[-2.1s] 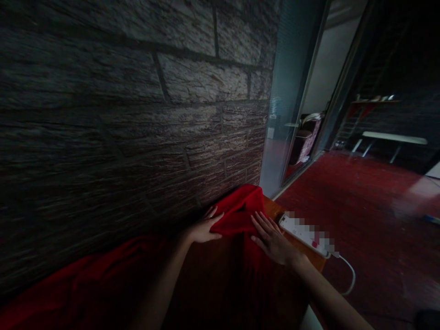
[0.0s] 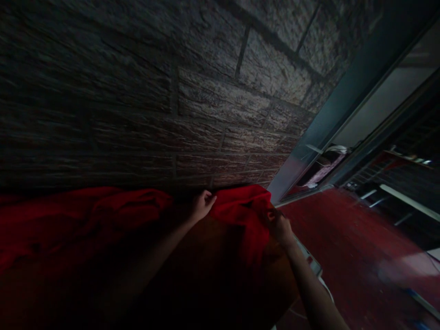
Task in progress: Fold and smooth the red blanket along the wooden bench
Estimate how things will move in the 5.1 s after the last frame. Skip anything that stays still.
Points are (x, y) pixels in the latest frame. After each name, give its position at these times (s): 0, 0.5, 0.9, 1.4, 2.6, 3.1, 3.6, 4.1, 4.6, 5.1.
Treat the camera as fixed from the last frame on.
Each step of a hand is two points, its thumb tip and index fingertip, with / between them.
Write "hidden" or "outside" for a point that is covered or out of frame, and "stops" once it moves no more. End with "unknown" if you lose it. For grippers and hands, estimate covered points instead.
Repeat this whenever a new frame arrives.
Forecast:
left hand: (217, 197)/(214, 198) (222, 197)/(216, 196) (220, 196)/(216, 193) (223, 196)/(219, 193) (219, 203)/(218, 201) (223, 199)/(214, 203) (219, 199)/(215, 198) (217, 198)/(214, 194) (217, 197)/(214, 194) (219, 198)/(215, 186)
right hand: (264, 213)/(265, 212) (269, 222)/(268, 219) (269, 223)/(268, 219) (270, 224)/(269, 218) (266, 224)/(268, 216) (266, 225)/(268, 221) (266, 226)/(266, 224) (269, 240)/(265, 237) (259, 251)/(256, 257) (265, 243)/(264, 249)

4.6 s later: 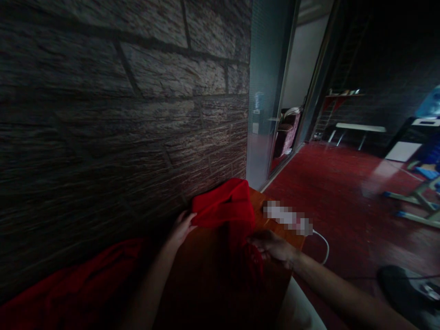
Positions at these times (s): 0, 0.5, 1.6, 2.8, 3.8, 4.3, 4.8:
left hand: (197, 212)/(194, 211) (200, 211)/(192, 202) (204, 216)/(209, 213) (204, 216)/(209, 212) (202, 214)/(200, 209) (205, 220)/(206, 217) (204, 222)/(208, 221)
right hand: (249, 241)/(250, 247) (254, 229)/(257, 234) (245, 182)/(244, 181) (243, 182)/(240, 178) (239, 184)/(240, 184) unknown

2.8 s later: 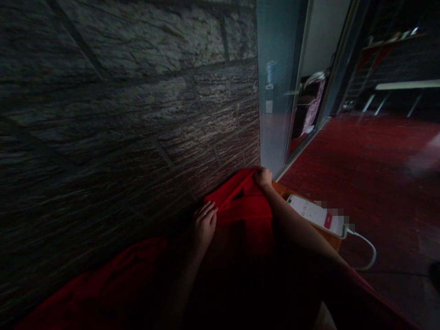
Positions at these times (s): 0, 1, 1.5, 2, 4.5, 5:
left hand: (215, 213)/(221, 208) (214, 211)/(211, 206) (217, 218)/(217, 216) (216, 220)/(220, 220) (230, 229)/(235, 223) (230, 229)/(237, 224)

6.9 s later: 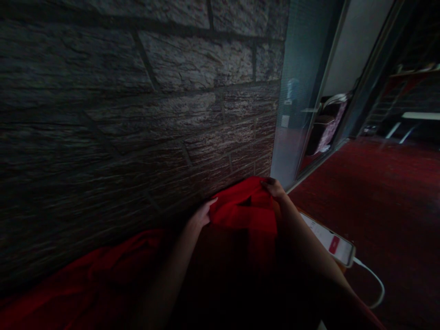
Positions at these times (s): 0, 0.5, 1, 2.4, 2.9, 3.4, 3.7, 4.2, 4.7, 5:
left hand: (221, 198)/(225, 198) (221, 198)/(224, 197) (216, 206)/(212, 205) (227, 217)/(227, 202) (230, 220)/(228, 203) (230, 217)/(223, 200) (230, 217)/(224, 201) (231, 216)/(225, 202) (252, 258)/(249, 242) (252, 260)/(248, 236)
right hand: (259, 181)/(260, 182) (259, 181)/(261, 180) (261, 181)/(263, 180) (263, 183)/(262, 179) (271, 184)/(269, 181) (267, 217)/(272, 211) (270, 218)/(273, 209) (276, 251)/(278, 240) (273, 267)/(272, 255) (274, 270)/(269, 269)

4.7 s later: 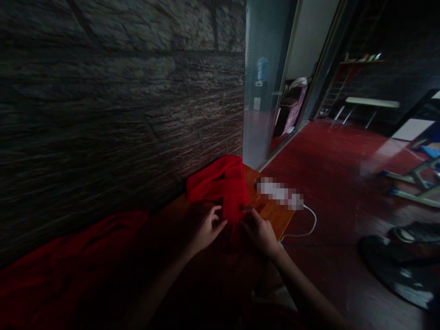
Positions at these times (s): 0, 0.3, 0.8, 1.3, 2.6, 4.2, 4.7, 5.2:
left hand: (226, 219)/(223, 208) (225, 220)/(221, 203) (233, 230)/(233, 209) (230, 194)/(228, 182) (209, 186)/(206, 173) (193, 187)/(191, 181) (193, 184)/(193, 181) (192, 182)/(196, 183)
right hand: (243, 222)/(242, 215) (243, 223)/(240, 224) (236, 200)/(235, 184) (240, 174)/(238, 170) (235, 166)/(242, 158) unknown

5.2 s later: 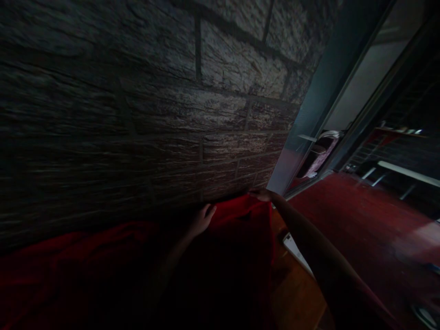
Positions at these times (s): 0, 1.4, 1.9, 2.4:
right hand: (249, 193)/(246, 193) (252, 190)/(255, 194) (255, 194)/(258, 197) (257, 193)/(259, 199)

